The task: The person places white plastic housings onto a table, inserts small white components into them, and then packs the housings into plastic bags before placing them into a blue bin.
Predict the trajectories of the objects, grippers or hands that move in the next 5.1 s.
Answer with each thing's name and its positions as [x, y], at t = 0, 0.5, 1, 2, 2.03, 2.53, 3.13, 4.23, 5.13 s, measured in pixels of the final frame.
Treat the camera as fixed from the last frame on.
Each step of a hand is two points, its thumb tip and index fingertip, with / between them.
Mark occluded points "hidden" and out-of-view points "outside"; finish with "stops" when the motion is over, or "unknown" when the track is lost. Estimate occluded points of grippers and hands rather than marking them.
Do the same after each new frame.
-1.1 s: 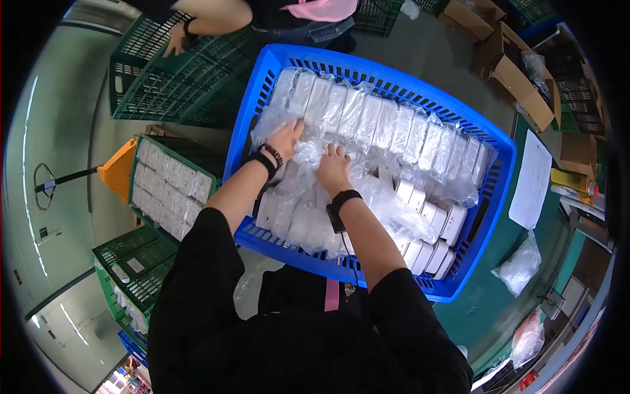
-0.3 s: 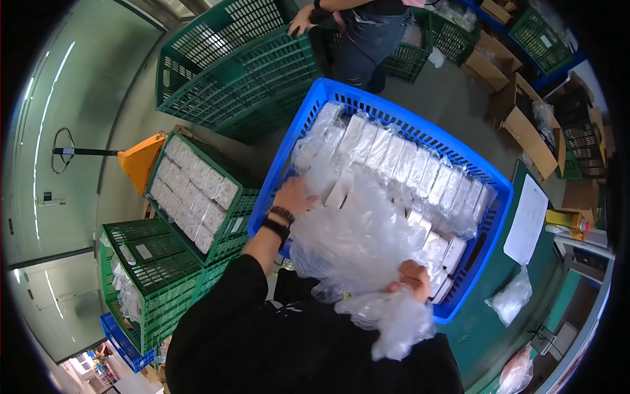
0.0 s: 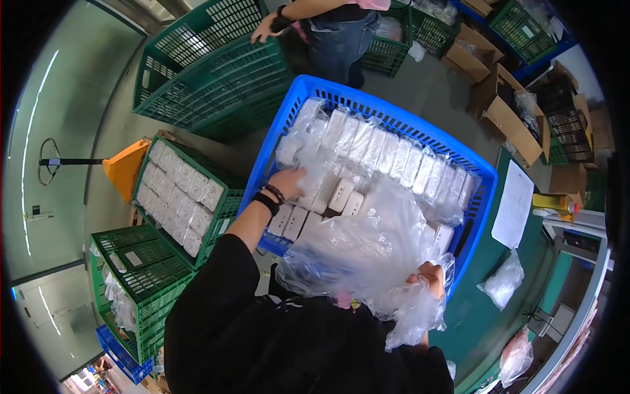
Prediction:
bunch of clear plastic bags: [369, 258] [347, 262] [359, 267] [440, 301] [452, 312] [487, 332] [454, 249] [410, 202] [395, 195]
left hand: [301, 189]/[299, 173] [322, 235]/[326, 232] [290, 158]/[289, 158] [439, 278]/[444, 275] [450, 296]/[458, 292] [461, 341]/[466, 330] [453, 219]/[453, 222] [409, 213]/[410, 198] [402, 210]/[402, 196]
right hand: [401, 273]/[412, 278] [343, 260]/[345, 254] [368, 271]/[371, 268] [440, 297]/[458, 279] [450, 303]/[467, 288] [486, 339]/[491, 336] [461, 255]/[475, 237] [468, 168]/[468, 169] [485, 178]/[485, 182]

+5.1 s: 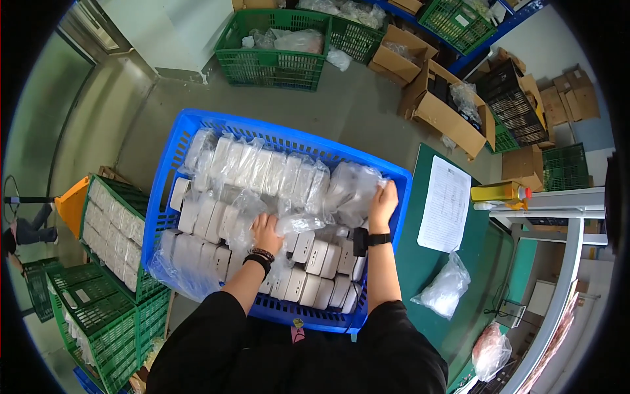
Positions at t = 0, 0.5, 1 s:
bunch of clear plastic bags: [268, 222] [286, 228] [338, 230]
clear plastic bag: [352, 192] [356, 190] [378, 220]
left hand: [281, 236]/[275, 222] [283, 230]/[273, 212] [362, 249]/[372, 225]
right hand: [379, 184]/[380, 188] [373, 201]/[372, 203] [359, 242]/[364, 244]

